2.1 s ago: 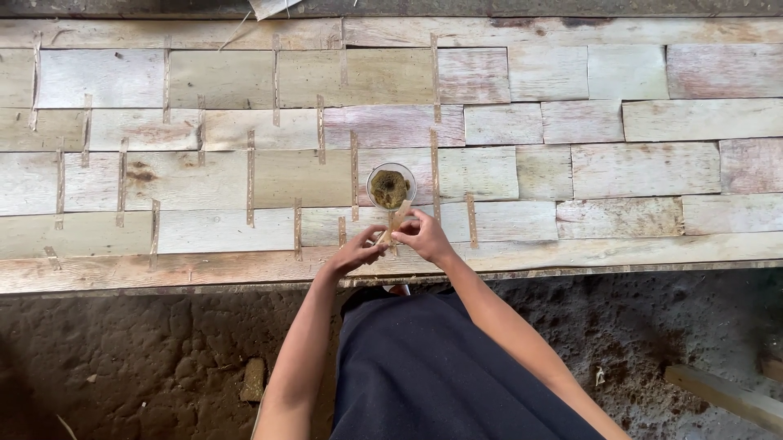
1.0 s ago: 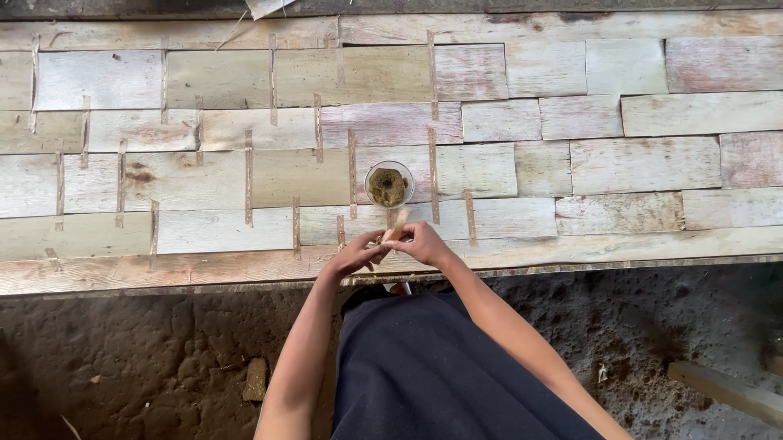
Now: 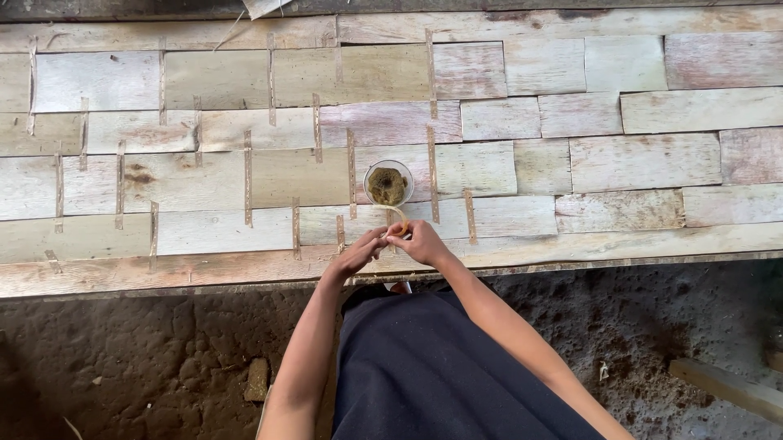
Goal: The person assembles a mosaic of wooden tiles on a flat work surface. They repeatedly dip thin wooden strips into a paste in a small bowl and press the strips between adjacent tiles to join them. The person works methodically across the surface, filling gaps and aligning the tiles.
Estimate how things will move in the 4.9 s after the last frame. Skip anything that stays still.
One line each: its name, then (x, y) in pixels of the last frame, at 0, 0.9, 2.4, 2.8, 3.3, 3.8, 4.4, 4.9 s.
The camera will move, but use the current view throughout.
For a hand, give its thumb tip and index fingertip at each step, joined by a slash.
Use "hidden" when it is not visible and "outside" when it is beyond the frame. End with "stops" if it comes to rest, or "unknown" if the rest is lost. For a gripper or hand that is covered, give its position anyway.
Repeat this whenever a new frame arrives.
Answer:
roll of brown paper tape: (353, 240) (324, 221) stops
strip of perforated brown tape: (400, 218) (399, 174) (366, 179) (368, 173) (392, 190) (423, 173) (491, 34) (461, 101)
left hand: (388, 238)/(390, 231) (338, 235)/(320, 203) (389, 214)/(394, 188) (380, 213)/(391, 187) (376, 215)/(391, 187) (387, 213)/(390, 185) (408, 145)/(412, 123) (431, 112)/(442, 95)
right hand: (388, 240)/(385, 235) (393, 194)/(395, 186) (400, 189)/(398, 199) (398, 191)/(396, 196) (405, 195)/(405, 200) (441, 174)/(439, 178) (501, 41)/(492, 45) (469, 125)/(466, 128)

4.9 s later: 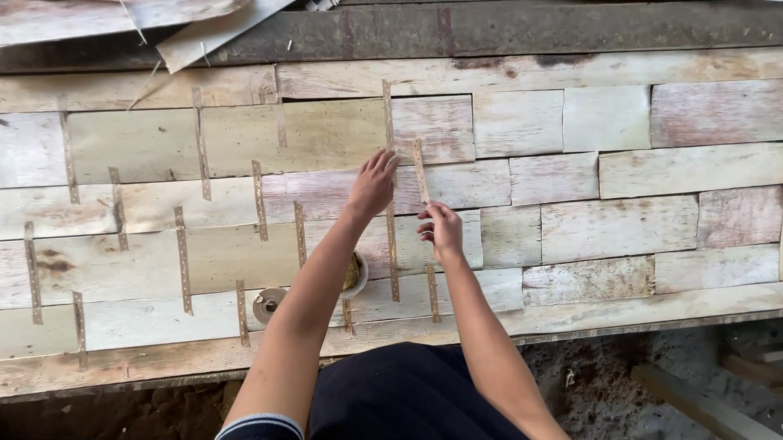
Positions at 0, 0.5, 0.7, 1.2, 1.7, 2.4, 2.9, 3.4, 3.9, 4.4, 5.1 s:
strip of perforated brown tape: (421, 172) (422, 182) (423, 184) (424, 190) (422, 194) (425, 194) (425, 194) (425, 193) stops
left hand: (388, 181)/(400, 161) (393, 182)/(413, 159) (394, 184)/(416, 160) (396, 189)/(421, 164) (399, 190)/(421, 168) (400, 196)/(423, 175) (404, 214)/(428, 191) (400, 195)/(417, 177) (422, 167)/(423, 161) (422, 161)/(422, 164) (418, 155)/(421, 151)
right hand: (429, 205)/(426, 203) (427, 218)/(426, 213) (428, 222)/(427, 216) (426, 226)/(426, 220) (429, 230)/(425, 228) (447, 209)/(438, 190) (447, 214)/(437, 192) (421, 219)/(432, 222) (427, 223)/(432, 224) stops

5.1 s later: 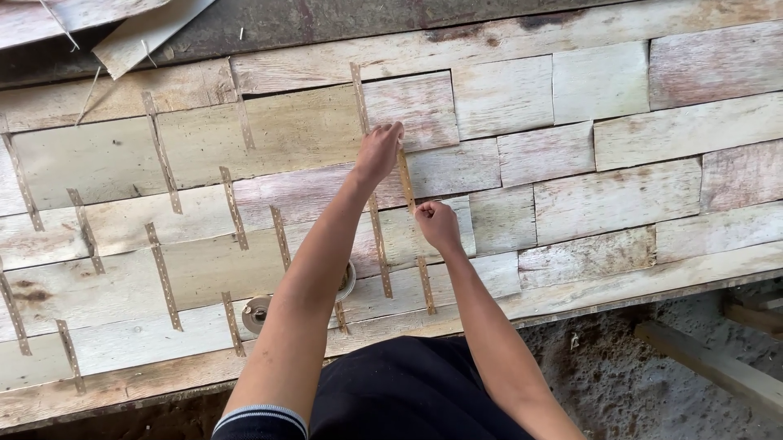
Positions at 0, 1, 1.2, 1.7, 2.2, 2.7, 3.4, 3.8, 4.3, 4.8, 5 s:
left hand: (397, 144)/(399, 140) (401, 145)/(402, 143) (401, 185)/(400, 185) (411, 214)/(404, 207) stops
right hand: (415, 213)/(415, 215) (416, 214)/(413, 215) (418, 212)/(416, 214) (422, 213)/(420, 215) (442, 195)/(459, 159) (431, 201)/(434, 175) (433, 197)/(449, 154) (464, 198)/(462, 149) (469, 196)/(457, 151) (468, 198)/(457, 159) (457, 188)/(456, 168)

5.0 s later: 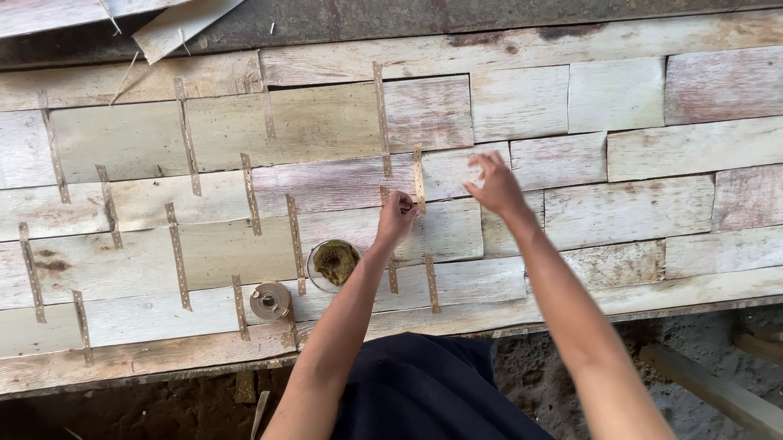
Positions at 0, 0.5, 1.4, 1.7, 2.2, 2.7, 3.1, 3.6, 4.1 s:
left hand: (416, 211)/(410, 203) (417, 209)/(408, 203) (409, 147)/(412, 143) (412, 147)/(413, 147) (410, 145)/(410, 146) (409, 146)/(409, 144) (412, 145)/(409, 146) (421, 200)/(424, 172) (421, 206)/(422, 178)
right hand: (468, 186)/(468, 167) (424, 213)/(424, 213) (421, 215)/(419, 215) (421, 214)/(419, 215) (422, 214)/(421, 218) (423, 210)/(423, 214) (420, 207)/(421, 219) (429, 204)/(429, 212) (437, 187)/(415, 159)

